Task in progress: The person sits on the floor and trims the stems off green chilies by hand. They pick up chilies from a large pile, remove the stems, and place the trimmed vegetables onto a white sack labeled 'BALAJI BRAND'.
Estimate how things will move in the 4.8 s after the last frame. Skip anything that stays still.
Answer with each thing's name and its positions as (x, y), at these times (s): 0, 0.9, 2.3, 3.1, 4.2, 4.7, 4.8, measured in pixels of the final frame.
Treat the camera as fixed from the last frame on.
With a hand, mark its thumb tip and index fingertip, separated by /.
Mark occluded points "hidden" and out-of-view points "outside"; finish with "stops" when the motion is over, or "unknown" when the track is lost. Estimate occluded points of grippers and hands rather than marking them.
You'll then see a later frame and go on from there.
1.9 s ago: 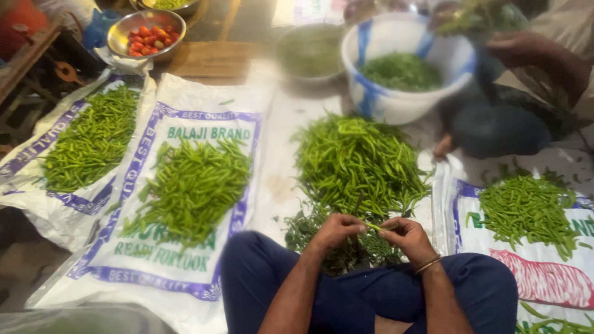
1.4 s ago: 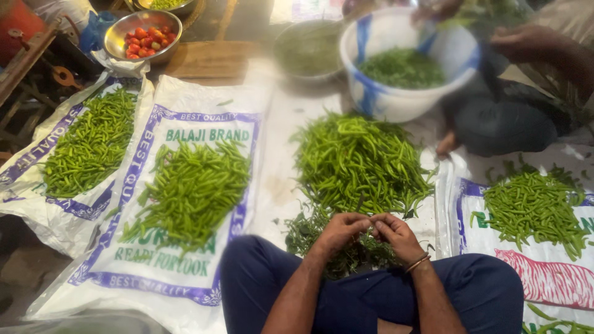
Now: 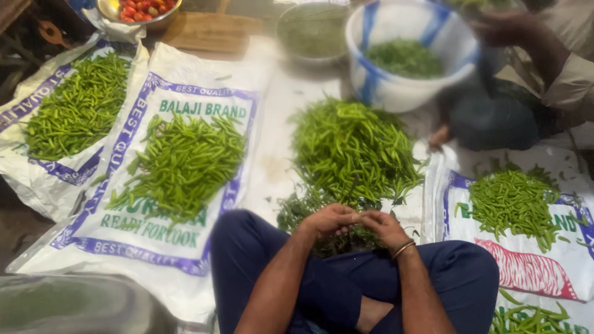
green chili: hidden (395, 188) (344, 203) hidden hidden hidden hidden
green chili: hidden hidden hidden hidden (371, 202) (354, 194) (349, 199)
left hand: (358, 212)/(357, 219) (334, 204)/(330, 201) (347, 209)/(347, 201) (332, 194)/(330, 193) (348, 201)/(348, 200) (355, 201)/(355, 191) (349, 203)/(349, 195)
right hand: (368, 215)/(362, 212) (389, 190)/(388, 184) (361, 208)/(359, 204) (353, 197)/(356, 192) (363, 202)/(365, 203) (369, 191)/(367, 192) (362, 196)/(359, 196)

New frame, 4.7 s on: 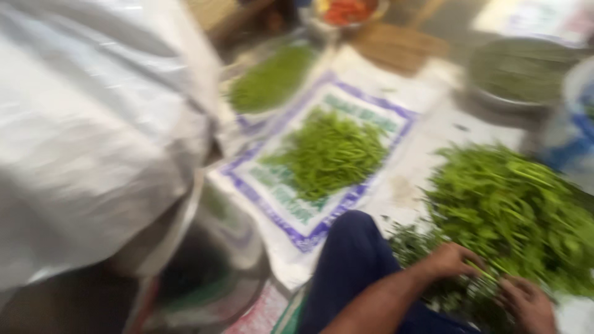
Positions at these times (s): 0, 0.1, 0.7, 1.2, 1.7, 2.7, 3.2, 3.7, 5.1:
green chili: hidden hidden (560, 299) (514, 299) (486, 283) hidden hidden hidden hidden
left hand: (482, 280)/(485, 269) (472, 278)/(475, 268) (413, 201)/(405, 201) (448, 239)/(447, 239) (469, 268)/(468, 266) (455, 247)/(454, 247) (455, 239)/(455, 237) (455, 254)/(453, 254) (452, 245)/(446, 245)
right hand: (506, 279)/(500, 278) (494, 279)/(488, 277) (556, 294)/(564, 292) (522, 311)/(526, 306) (504, 295)/(509, 288) (518, 296)/(516, 293) (488, 281)/(496, 284) (508, 302)/(506, 295) (508, 293)/(509, 292)

